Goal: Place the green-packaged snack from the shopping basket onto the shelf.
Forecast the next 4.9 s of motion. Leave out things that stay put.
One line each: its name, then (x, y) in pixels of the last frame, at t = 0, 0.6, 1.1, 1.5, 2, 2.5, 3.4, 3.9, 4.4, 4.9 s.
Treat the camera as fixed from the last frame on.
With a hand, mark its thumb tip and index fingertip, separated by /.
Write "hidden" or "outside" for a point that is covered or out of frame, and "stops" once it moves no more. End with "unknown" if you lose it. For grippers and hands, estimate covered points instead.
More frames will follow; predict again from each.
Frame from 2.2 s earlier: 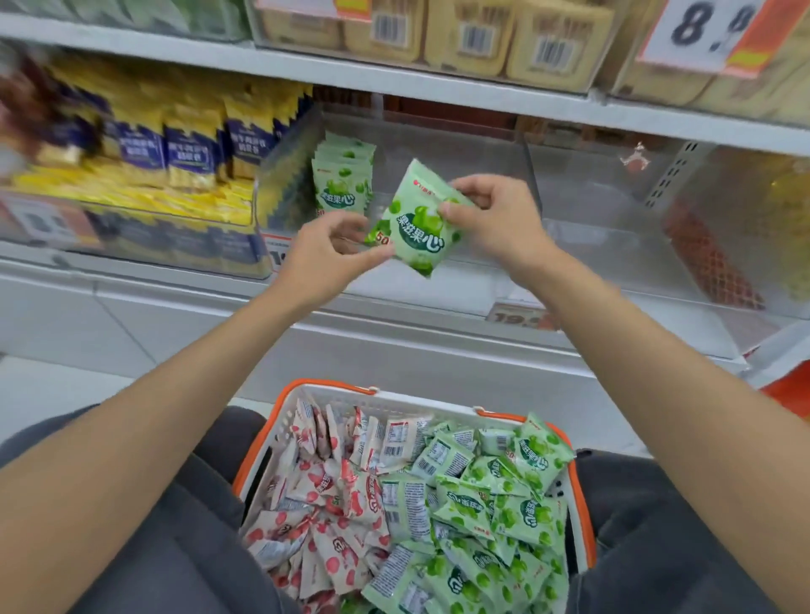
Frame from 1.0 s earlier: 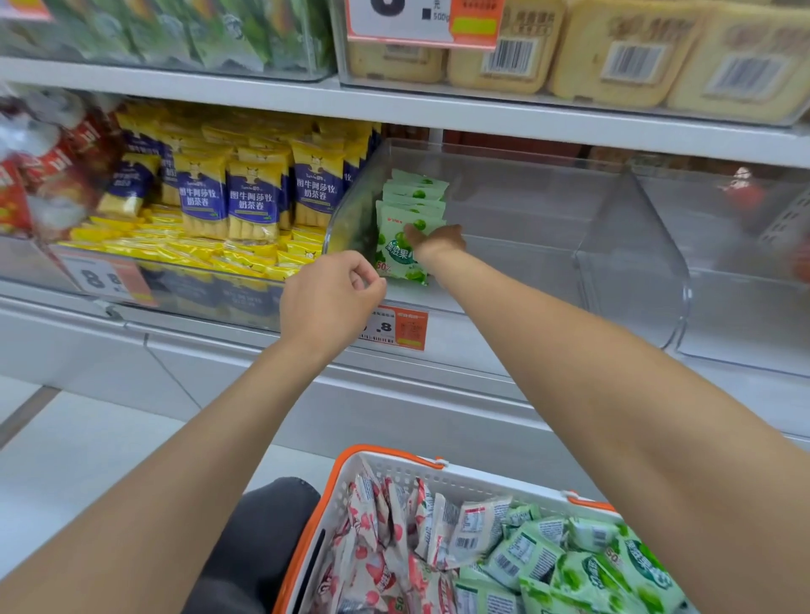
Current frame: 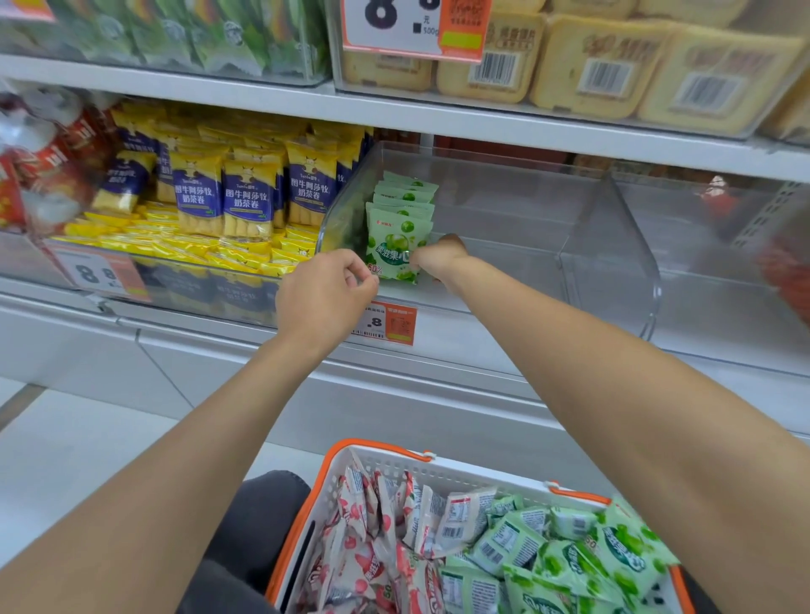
green snack packet: (538, 598) (538, 598) (531, 604) (509, 518) (496, 465) (499, 440) (415, 251) (394, 257) stops
left hand: (373, 270)/(369, 282) (472, 486)/(468, 499) (487, 551)/(485, 564) (552, 594)/(534, 521) (498, 432)/(494, 431) (480, 388)/(478, 441) (334, 248)/(337, 283) (340, 253)/(337, 285) (343, 254)/(340, 285) (381, 268)/(379, 301)
right hand: (417, 263)/(424, 258) (529, 478)/(514, 471) outside/(543, 599) (551, 504)/(532, 520) (520, 459)/(509, 465) (509, 399)/(510, 444) (407, 241)/(420, 249) (397, 275)/(417, 257) (392, 262)/(422, 246) (475, 271)/(461, 260)

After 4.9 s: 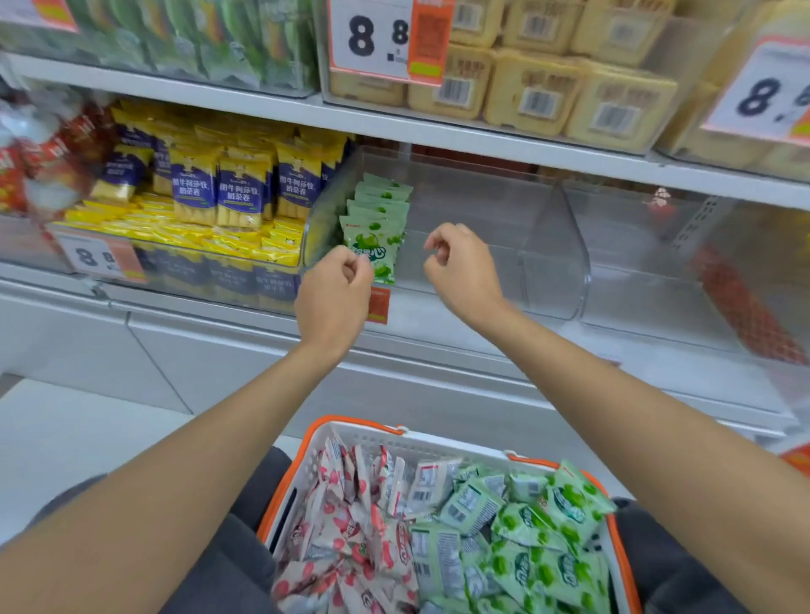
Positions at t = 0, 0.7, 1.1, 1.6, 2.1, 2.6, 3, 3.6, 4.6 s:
green snack packet: (525, 523) (484, 516) (443, 448) (453, 419) (459, 370) (416, 241) (368, 252) stops
left hand: (359, 255)/(357, 283) (418, 461)/(410, 475) (441, 424)/(436, 463) (439, 392)/(436, 397) (416, 343)/(426, 351) (344, 245)/(367, 266) (311, 248)/(340, 266) (324, 252)/(350, 270) (344, 274)/(365, 288)
right hand: (440, 260)/(428, 250) (475, 540)/(478, 517) (455, 476)/(451, 461) (458, 435)/(456, 415) (474, 354)/(469, 382) (468, 237)/(461, 240) (391, 239)/(386, 242) (379, 261)/(406, 214) (388, 271)/(404, 267)

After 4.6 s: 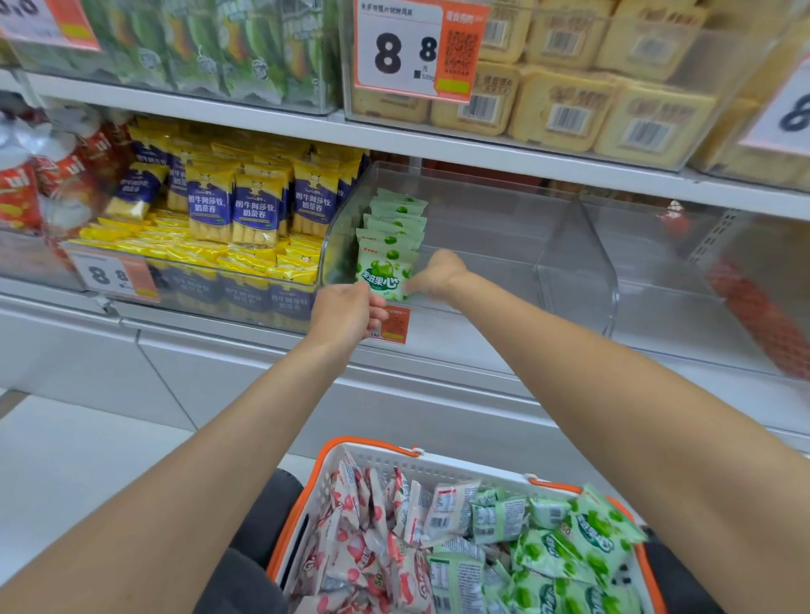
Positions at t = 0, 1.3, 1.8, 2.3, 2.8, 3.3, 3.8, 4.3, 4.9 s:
green snack packet: hidden (545, 554) (524, 492) (500, 450) (480, 370) (390, 271) (380, 269) stops
left hand: (362, 292)/(384, 307) (458, 496)/(457, 508) (520, 515)/(507, 456) (475, 404)/(476, 466) (442, 319)/(430, 377) (326, 247)/(353, 287) (331, 244)/(352, 284) (336, 248)/(352, 285) (442, 443)/(440, 458)
right hand: (405, 288)/(422, 284) (570, 568)/(559, 568) (532, 451)/(522, 468) (498, 422)/(496, 447) (469, 382)/(463, 375) (385, 288)/(408, 276) (372, 291)/(406, 274) (385, 303)/(392, 290) (507, 442)/(490, 443)

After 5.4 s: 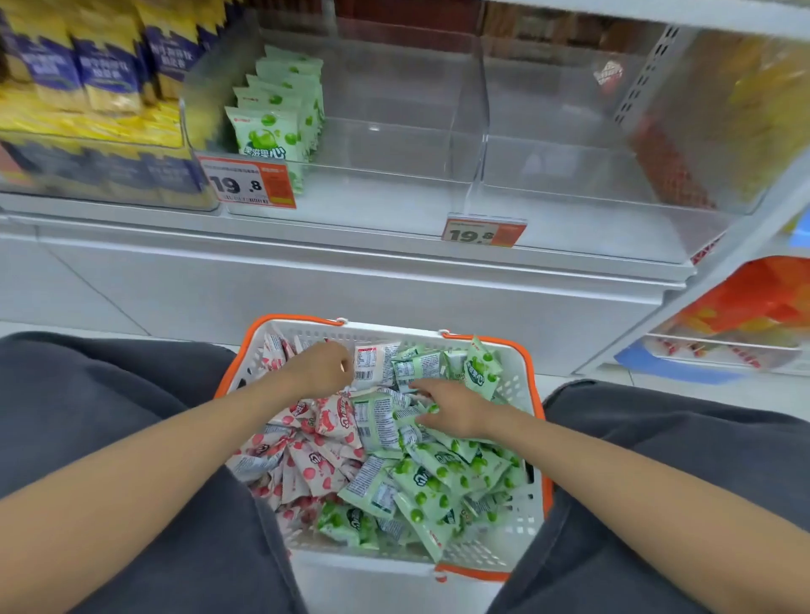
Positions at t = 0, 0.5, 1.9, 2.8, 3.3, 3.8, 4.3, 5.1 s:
green snack packet: (377, 422) (371, 403) (257, 125) stops
left hand: (344, 372)/(346, 383) (334, 378)/(354, 366) (219, 131)/(224, 103) (276, 173)/(275, 81) (272, 172)/(273, 87) (276, 171)/(267, 86) (320, 189)/(322, 184) (361, 371)/(369, 368)
right hand: (417, 421)/(409, 385) (379, 385)/(394, 393) (268, 143)/(280, 112) (325, 72)/(332, 97) (316, 40)/(307, 84) (333, 99)/(340, 132) (365, 165)/(358, 164) (450, 419)/(415, 410)

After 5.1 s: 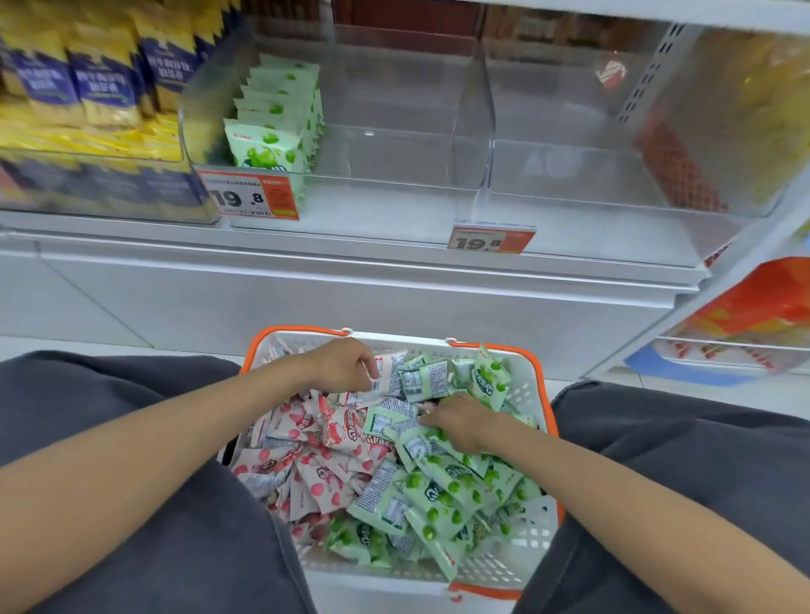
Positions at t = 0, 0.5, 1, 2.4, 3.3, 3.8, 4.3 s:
green snack packet: (440, 438) (390, 311) (356, 227) (263, 163) (253, 151) stops
green snack packet: hidden (416, 434) (416, 434) (416, 434) (395, 421) (380, 357) (359, 293)
left hand: (368, 383)/(375, 380) (385, 340)/(383, 325) (339, 232)/(339, 209) (215, 133)/(210, 131) (378, 347)/(376, 348) (383, 331)/(391, 327) (362, 267)/(360, 269)
right hand: (459, 429)/(423, 420) (415, 325)/(413, 322) (369, 254)/(375, 240) (262, 170)/(289, 169) (406, 458)/(412, 418) (378, 327)/(373, 352) (367, 299)/(363, 296)

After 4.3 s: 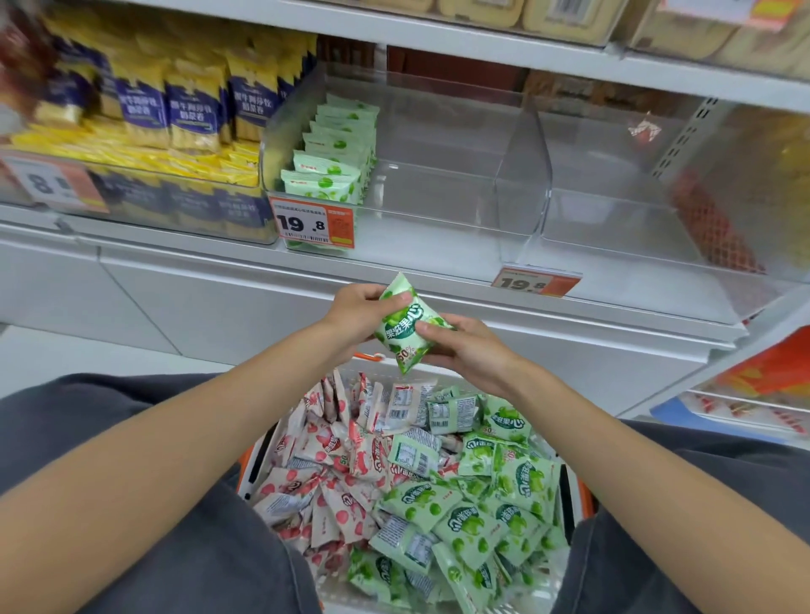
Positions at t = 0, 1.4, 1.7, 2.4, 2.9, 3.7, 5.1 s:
green snack packet: (408, 323) (311, 186) (324, 187) (324, 188) (333, 191) (327, 187) (327, 187)
green snack packet: (526, 479) (526, 479) (526, 479) (526, 479) (526, 479) (526, 479) (438, 324)
left hand: (411, 298)/(407, 300) (282, 160)/(284, 145) (304, 168)/(308, 163) (311, 173)/(285, 202) (313, 195)/(318, 201) (373, 250)/(379, 254) (422, 318)/(426, 320)
right hand: (415, 329)/(408, 326) (327, 193)/(338, 195) (345, 173)/(339, 179) (323, 174)/(343, 171) (340, 189)/(348, 188) (391, 206)/(386, 213) (458, 331)/(460, 324)

